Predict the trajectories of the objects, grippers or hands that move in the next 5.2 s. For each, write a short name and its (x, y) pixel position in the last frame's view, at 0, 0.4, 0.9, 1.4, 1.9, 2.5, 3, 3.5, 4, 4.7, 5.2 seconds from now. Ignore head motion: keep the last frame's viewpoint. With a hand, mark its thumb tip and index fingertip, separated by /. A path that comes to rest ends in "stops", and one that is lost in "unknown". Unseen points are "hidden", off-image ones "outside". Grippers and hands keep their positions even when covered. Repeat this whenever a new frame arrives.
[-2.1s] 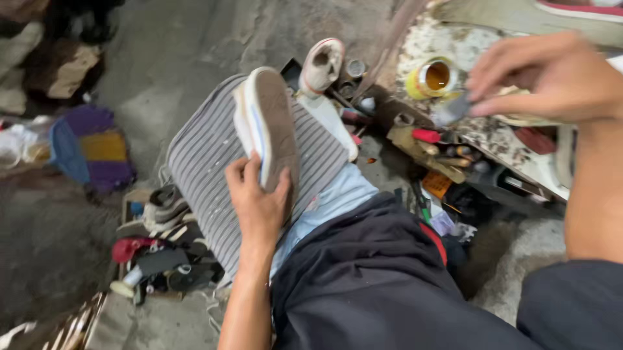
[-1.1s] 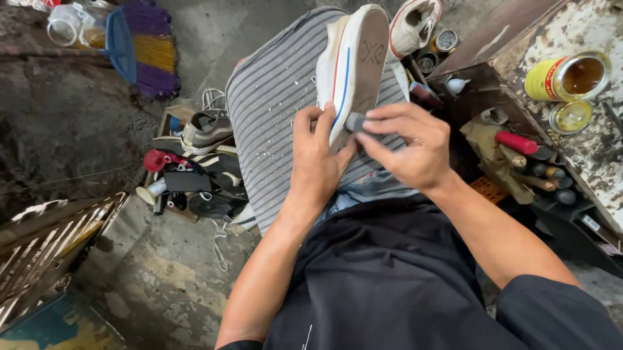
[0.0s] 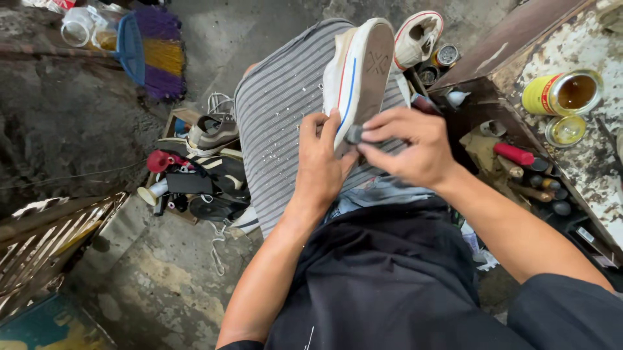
white canvas sneaker with red and blue stripes: (358, 86) (357, 88) (357, 87) (358, 86) (356, 87) (357, 87) (357, 87) (357, 86) (356, 86) (353, 148) (342, 165)
flat dark glue spreader: (356, 134) (365, 109) (363, 120) (364, 115) (363, 117) (355, 138) (376, 96) (367, 116) (362, 118) (438, 62) (423, 78)
left hand: (354, 145)/(338, 116) (355, 141)/(337, 117) (356, 140)/(335, 116) (354, 142)/(336, 118) (353, 141)/(335, 118) (350, 146)/(334, 119) (355, 143)/(335, 119) (356, 141)/(335, 118) (355, 143)/(335, 120) (317, 184)/(292, 129) (345, 183)/(351, 127)
right hand: (359, 144)/(365, 139) (373, 115)/(373, 114) (365, 130)/(371, 126) (368, 123)/(375, 119) (366, 122)/(370, 120) (356, 145)/(363, 139) (382, 104)/(391, 99) (377, 113)/(378, 108) (373, 115)/(370, 111) (336, 184)/(413, 66) (317, 198)/(401, 82)

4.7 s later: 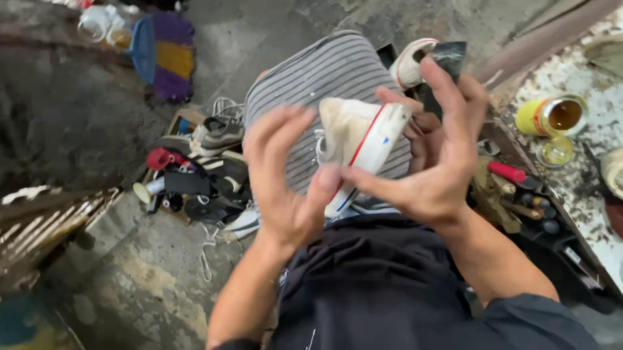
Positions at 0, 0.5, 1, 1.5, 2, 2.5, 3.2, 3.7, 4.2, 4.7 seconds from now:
white canvas sneaker with red and blue stripes: (362, 141) (352, 154) (375, 168) (388, 163) (383, 87) (369, 103) (368, 106) (379, 107) (370, 129) (353, 162)
flat dark glue spreader: (445, 66) (432, 76) (484, 68) (516, 109) (441, 104) (424, 108) (455, 72) (481, 42) (502, 50) (472, 154)
left hand: (329, 168)/(308, 117) (355, 168)/(363, 119) (363, 211)/(318, 149) (377, 192)/(361, 155) (375, 201)/(365, 186) (395, 175)/(374, 162) (388, 169)/(385, 167) (364, 211)/(395, 181) (341, 200)/(361, 176) (335, 162)/(323, 161)
right hand: (343, 175)/(422, 69) (324, 188)/(412, 78) (377, 212)/(476, 84) (377, 222)/(503, 122) (422, 171)/(454, 73) (419, 187)/(430, 88) (443, 170)/(426, 90) (418, 108)/(489, 22) (451, 103)/(519, 17) (432, 185)/(480, 133)

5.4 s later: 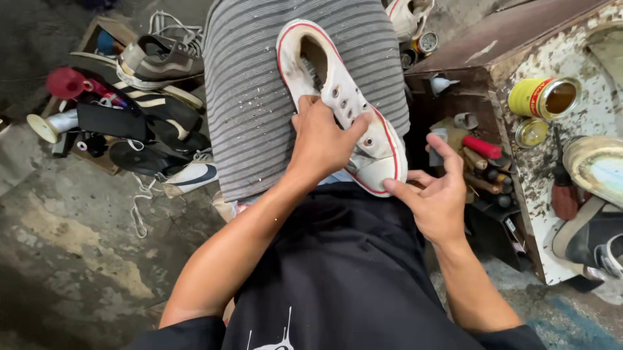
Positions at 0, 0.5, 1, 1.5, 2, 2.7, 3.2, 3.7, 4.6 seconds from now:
white canvas sneaker with red and blue stripes: (343, 107) (343, 104) (343, 106) (344, 110) (353, 111) (355, 111) (351, 108) (349, 104) (348, 101)
flat dark glue spreader: (435, 154) (432, 151) (500, 143) (601, 101) (578, 94) outside (584, 123) (403, 111) (389, 104)
left hand: (371, 122)/(346, 112) (368, 123)/(347, 102) (364, 121)/(349, 113) (362, 124)/(339, 103) (370, 120)/(364, 108) (373, 119)/(364, 105) (376, 118)/(343, 113) (367, 117)/(359, 108) (369, 114)/(360, 103)
right hand: (387, 182)/(431, 137) (385, 179)/(427, 136) (491, 136)/(488, 127) (597, 102)/outside (573, 95)/(586, 86) outside (604, 122)/(622, 87) (402, 113)/(406, 95) (387, 105)/(390, 94)

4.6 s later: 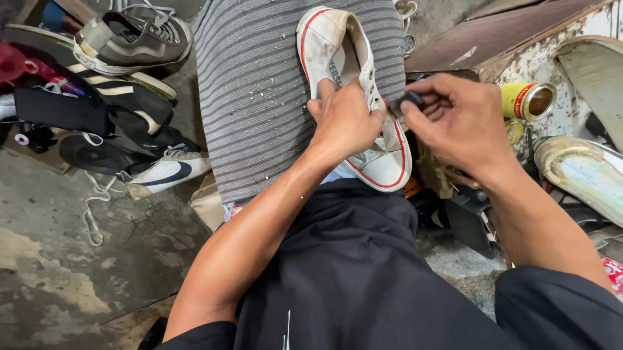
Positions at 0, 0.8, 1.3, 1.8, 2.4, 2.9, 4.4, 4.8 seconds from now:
flat dark glue spreader: (406, 103) (407, 109) (407, 115) (411, 115) (590, 114) (558, 99) (425, 109) (413, 112)
left hand: (377, 113)/(365, 102) (376, 113)/(364, 104) (378, 113)/(364, 102) (376, 114)/(366, 101) (392, 106)/(366, 112) (388, 109)/(354, 89) (389, 110)/(374, 83) (387, 110)/(375, 84)
right hand: (404, 104)/(406, 93) (407, 109)/(406, 101) (412, 117)/(409, 112) (415, 119)/(410, 112) (596, 117)/outside (557, 101)/(567, 94) (421, 112)/(426, 99) (408, 113)/(417, 105)

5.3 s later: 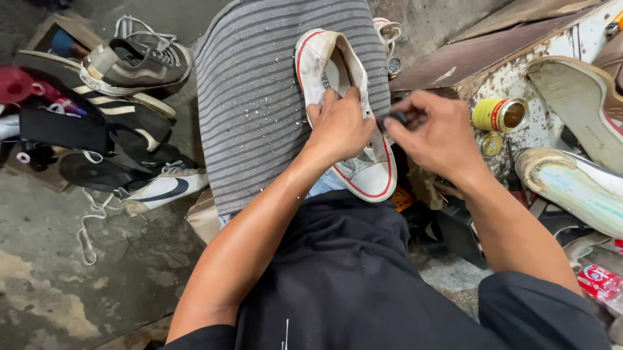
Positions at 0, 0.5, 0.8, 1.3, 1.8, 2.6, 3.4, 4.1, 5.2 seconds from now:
white canvas sneaker with red and blue stripes: (347, 115) (346, 116) (347, 118) (355, 122) (352, 126) (425, 97) outside (351, 8) (351, 8)
flat dark glue spreader: (394, 120) (391, 115) (403, 130) (440, 104) outside outside outside outside (378, 103)
left hand: (370, 124)/(359, 102) (370, 125)/(359, 103) (369, 120)/(360, 110) (369, 166)/(344, 134) (383, 189)/(394, 170) (418, 156)/(402, 105) (189, 44)/(112, 16) (206, 14)/outside (140, 197)/(111, 193)
right hand: (386, 118)/(392, 116) (388, 116)/(396, 108) (399, 133)/(400, 130) (454, 111)/(453, 96) (339, 40)/outside (469, 53)/outside outside outside (345, 131)/(373, 103)

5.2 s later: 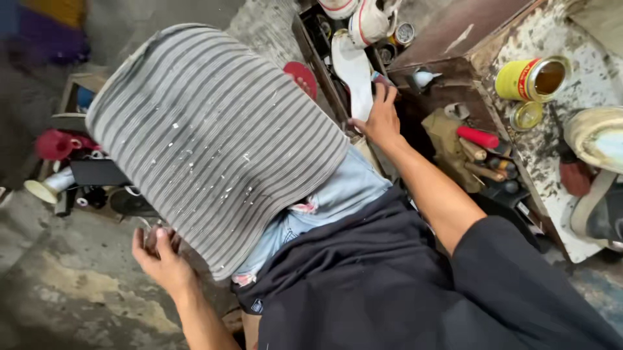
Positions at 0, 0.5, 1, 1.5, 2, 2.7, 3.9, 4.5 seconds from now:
flat dark glue spreader: (382, 82) (387, 86) (417, 100) (532, 93) (599, 56) (539, 10) (456, 27) outside
detached white shoe sole: (354, 76) (360, 78) (357, 92) (318, 143) (330, 136) (357, 115) (321, 102) (310, 27)
left hand: (158, 231)/(135, 230) (156, 227)/(123, 228) (155, 220)/(110, 223) (170, 143)/(144, 104) (148, 157)/(176, 112) (217, 199)/(196, 128) (193, 129)/(137, 92) (227, 122)/(224, 104)
right hand: (351, 120)/(376, 83) (361, 119)/(388, 84) (384, 126)/(416, 92) (410, 183)/(545, 111) (486, 126)/(615, 57) (493, 51)/(557, 3) (411, 71)/(459, 28) (549, 9)/outside

